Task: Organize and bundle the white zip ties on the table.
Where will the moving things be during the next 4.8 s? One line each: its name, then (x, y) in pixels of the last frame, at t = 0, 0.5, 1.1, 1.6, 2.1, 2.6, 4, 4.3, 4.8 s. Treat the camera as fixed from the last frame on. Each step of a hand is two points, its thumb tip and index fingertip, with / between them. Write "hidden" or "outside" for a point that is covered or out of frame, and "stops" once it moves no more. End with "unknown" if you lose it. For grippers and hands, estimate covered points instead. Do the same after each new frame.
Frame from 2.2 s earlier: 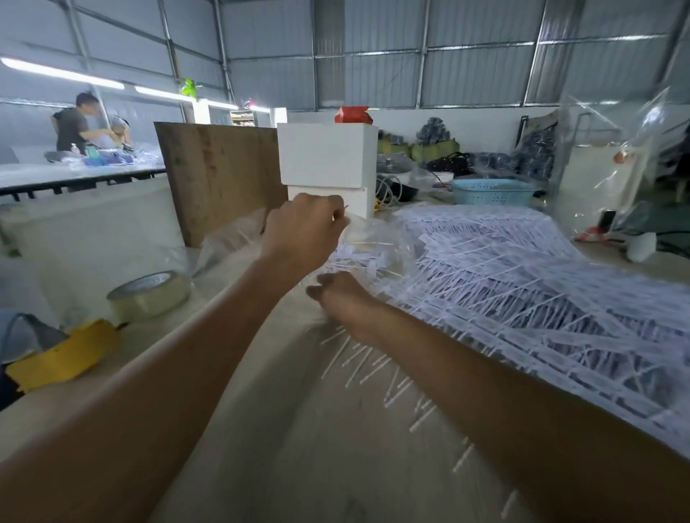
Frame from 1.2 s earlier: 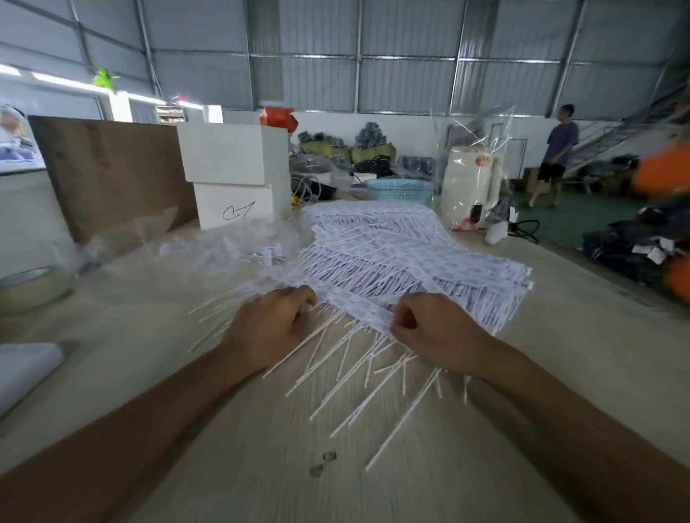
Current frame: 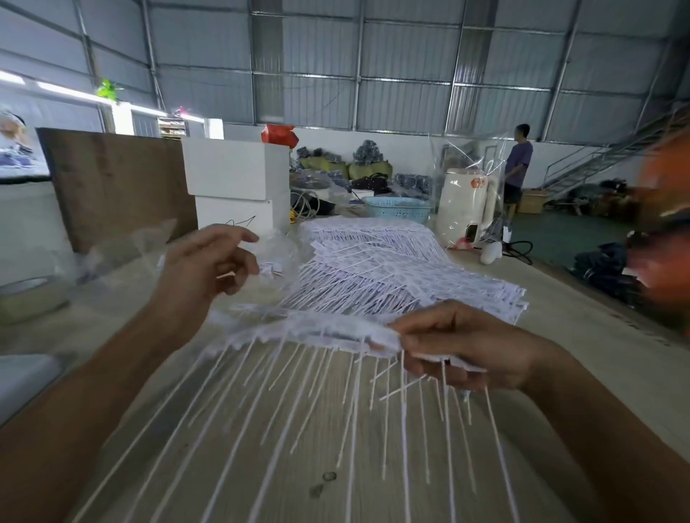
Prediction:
strip of white zip ties: (334, 332) (357, 330) (377, 326) (362, 339) (378, 327) (362, 330) (375, 333) (355, 324) (357, 325)
bundle of white zip ties: hidden hidden hidden (413, 324) (426, 314) (408, 308) (420, 317) (439, 323) (425, 328)
left hand: (237, 238)/(254, 246) (373, 336)/(384, 321) (381, 333)/(377, 330) (388, 341)/(384, 340) (365, 329)/(387, 294) (380, 332)/(383, 311) (377, 328)/(383, 341) (379, 327)/(387, 311) (381, 328)/(382, 304)
right hand: (402, 344)/(380, 353) (399, 329)/(388, 330) (401, 324)/(402, 334) (408, 332)/(397, 325) (412, 320)/(404, 316) (393, 313)/(401, 354) (407, 324)/(415, 343) (428, 289)/(422, 342) (396, 314)/(430, 351)

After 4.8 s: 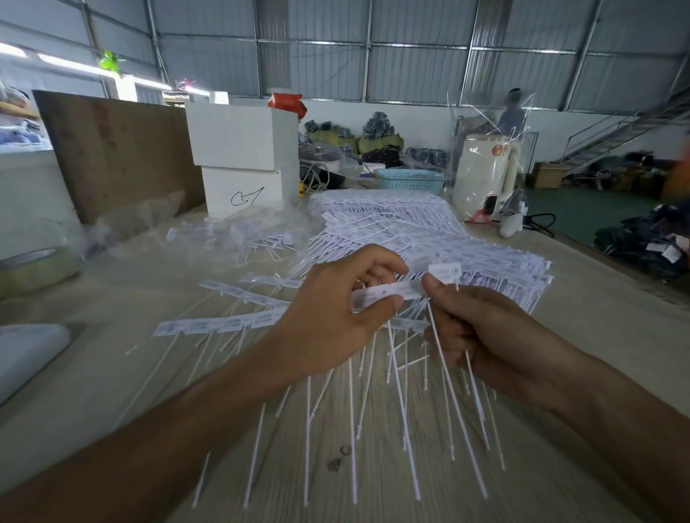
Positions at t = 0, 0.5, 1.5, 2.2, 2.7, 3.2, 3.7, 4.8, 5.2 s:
strip of white zip ties: (377, 293) (386, 290) (365, 300) (367, 277) (366, 274) (379, 293) (253, 249) (375, 291) (359, 279)
bundle of white zip ties: (453, 297) (469, 290) (462, 284) (453, 263) (441, 266) (424, 267) (423, 281) (425, 269) (428, 294)
left hand: (403, 298)/(405, 271) (387, 296)/(394, 277) (396, 309)/(405, 291) (372, 282)/(395, 243) (373, 285)/(380, 255) (374, 283)/(369, 301) (353, 297)/(359, 278) (367, 280)/(367, 294) (380, 288)/(384, 263)
right hand: (420, 282)/(458, 321) (420, 285)/(412, 317) (437, 269)/(458, 328) (425, 266)/(406, 277) (401, 262)/(404, 294) (397, 281)/(410, 310) (400, 287)/(433, 318) (394, 283)/(426, 317) (395, 280)/(405, 316)

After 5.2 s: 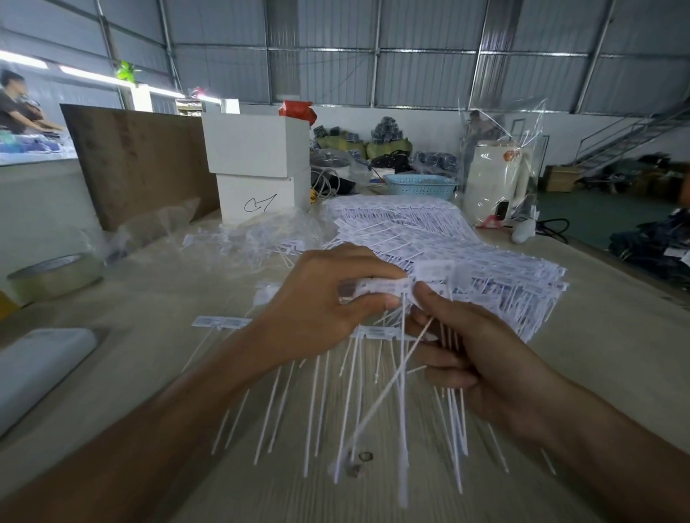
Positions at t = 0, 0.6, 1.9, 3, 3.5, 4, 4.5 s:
strip of white zip ties: (375, 287) (378, 291) (391, 305) (379, 299) (386, 331) (413, 325) (393, 298)
bundle of white zip ties: (444, 302) (445, 298) (432, 300) (464, 279) (457, 282) (449, 289) (446, 311)
left hand: (396, 296)/(399, 271) (409, 304)/(399, 272) (400, 309)/(401, 304) (396, 311)/(407, 287) (396, 329)/(415, 317) (402, 328)/(407, 329) (399, 307)/(415, 276)
right hand: (411, 288)/(421, 324) (408, 283)/(412, 321) (387, 312)/(394, 329) (434, 273)/(457, 317) (428, 282)/(467, 330) (420, 299)/(463, 331) (421, 270)/(403, 327)

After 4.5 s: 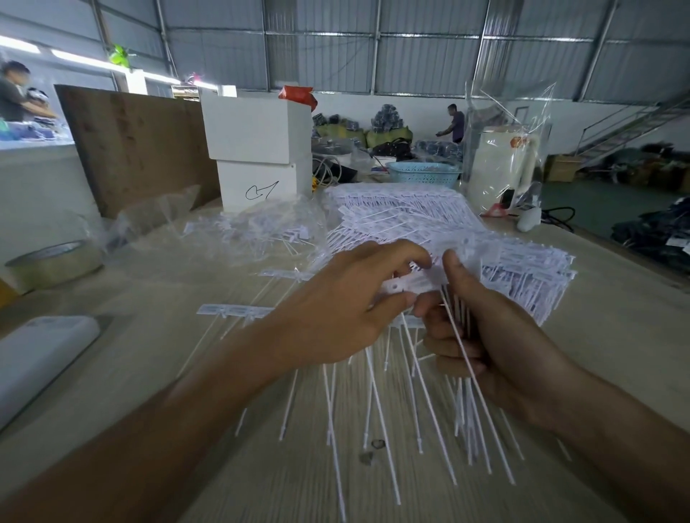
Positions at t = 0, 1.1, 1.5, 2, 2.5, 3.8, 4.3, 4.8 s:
strip of white zip ties: (408, 284) (395, 279) (381, 296) (399, 292) (421, 275) (346, 242) (399, 281) (408, 272)
bundle of white zip ties: (464, 297) (479, 275) (468, 271) (464, 281) (480, 274) (457, 277) (471, 281) (496, 274)
left hand: (413, 293)/(430, 261) (409, 289)/(413, 274) (396, 305)/(406, 293) (430, 312)/(429, 281) (404, 274)/(409, 265) (363, 243)/(365, 229) (401, 282)/(422, 263) (412, 280)/(417, 259)
right hand: (438, 255)/(419, 313) (442, 269)/(468, 315) (445, 264)/(464, 310) (423, 279)/(462, 317) (434, 274)/(450, 310) (426, 276)/(437, 336) (452, 252)/(454, 308) (469, 258)/(443, 279)

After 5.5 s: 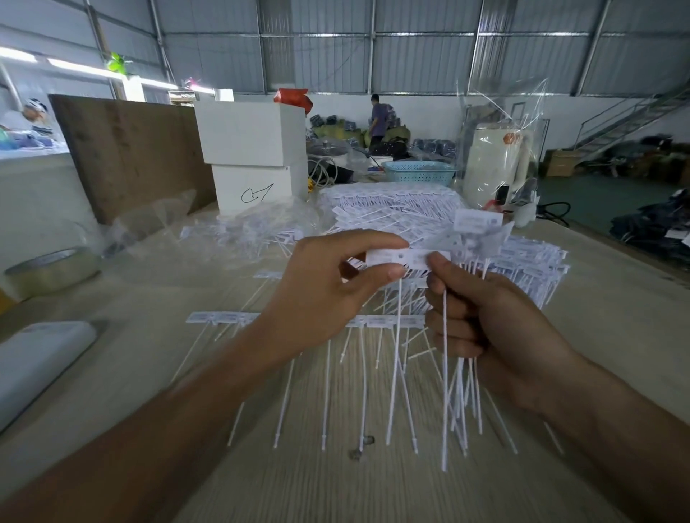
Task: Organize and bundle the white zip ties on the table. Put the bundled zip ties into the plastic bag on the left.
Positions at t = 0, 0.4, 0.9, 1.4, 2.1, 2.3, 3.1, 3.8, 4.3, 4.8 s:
clear plastic bag: (235, 234) (235, 234) (235, 234) (235, 234) (255, 228) (266, 216) (258, 213) (243, 235) stops
strip of white zip ties: (404, 259) (396, 270) (384, 259) (394, 258) hidden hidden hidden hidden hidden hidden
bundle of white zip ties: (474, 264) (470, 266) (473, 268) (443, 278) (361, 246) (276, 267) (238, 227) (241, 241) stops
strip of white zip ties: (358, 321) (358, 321) (358, 321) (358, 321) (358, 321) (358, 321) (358, 321) (358, 321) (419, 309) (399, 303)
left hand: (397, 267)/(403, 245) (385, 243)/(387, 291) (391, 273)/(398, 245) (403, 267)/(410, 241) (217, 232)/(224, 241) (220, 181)/(229, 184) (209, 157)/(222, 162) (348, 258)/(350, 259) (395, 308)/(395, 303) (434, 309)/(427, 305)
right hand: (431, 257)/(445, 289) (424, 266)/(435, 311) (440, 252)/(437, 291) (403, 274)/(418, 316) (334, 259)/(326, 282) (270, 289)/(261, 293) (198, 253)/(212, 236) (452, 297)/(437, 290) (479, 322)/(477, 312) (474, 315)/(475, 315)

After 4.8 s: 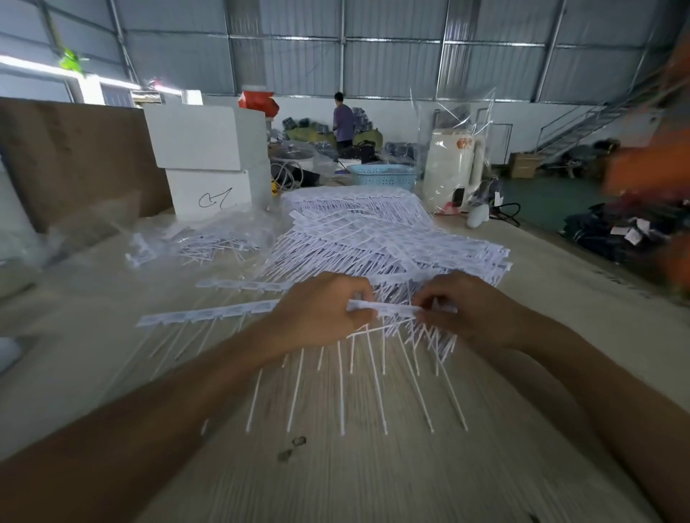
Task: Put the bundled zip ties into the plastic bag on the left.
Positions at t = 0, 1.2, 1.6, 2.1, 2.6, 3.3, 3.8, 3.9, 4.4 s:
strip of white zip ties: (313, 308) (275, 310) (254, 308) (269, 305) (233, 271) (251, 311) (245, 324) (238, 326) (245, 315)
small bunch of white zip ties: hidden hidden hidden hidden hidden hidden (408, 293) (406, 293) (427, 312)
left hand: (376, 311)/(370, 307) (370, 313)/(368, 307) (354, 297)/(354, 296) (372, 299)/(371, 290) (340, 247)/(335, 240) (368, 307)/(370, 298) (374, 309)/(367, 319) (376, 308)/(373, 313) (368, 293)/(380, 287)
right hand: (414, 315)/(416, 315) (418, 309)/(407, 313) (441, 320)/(431, 322) (445, 323)/(419, 313) (416, 330)/(407, 327) (397, 301)/(392, 311) (401, 296)/(396, 298) (402, 295)/(398, 296) (393, 283)/(402, 316)

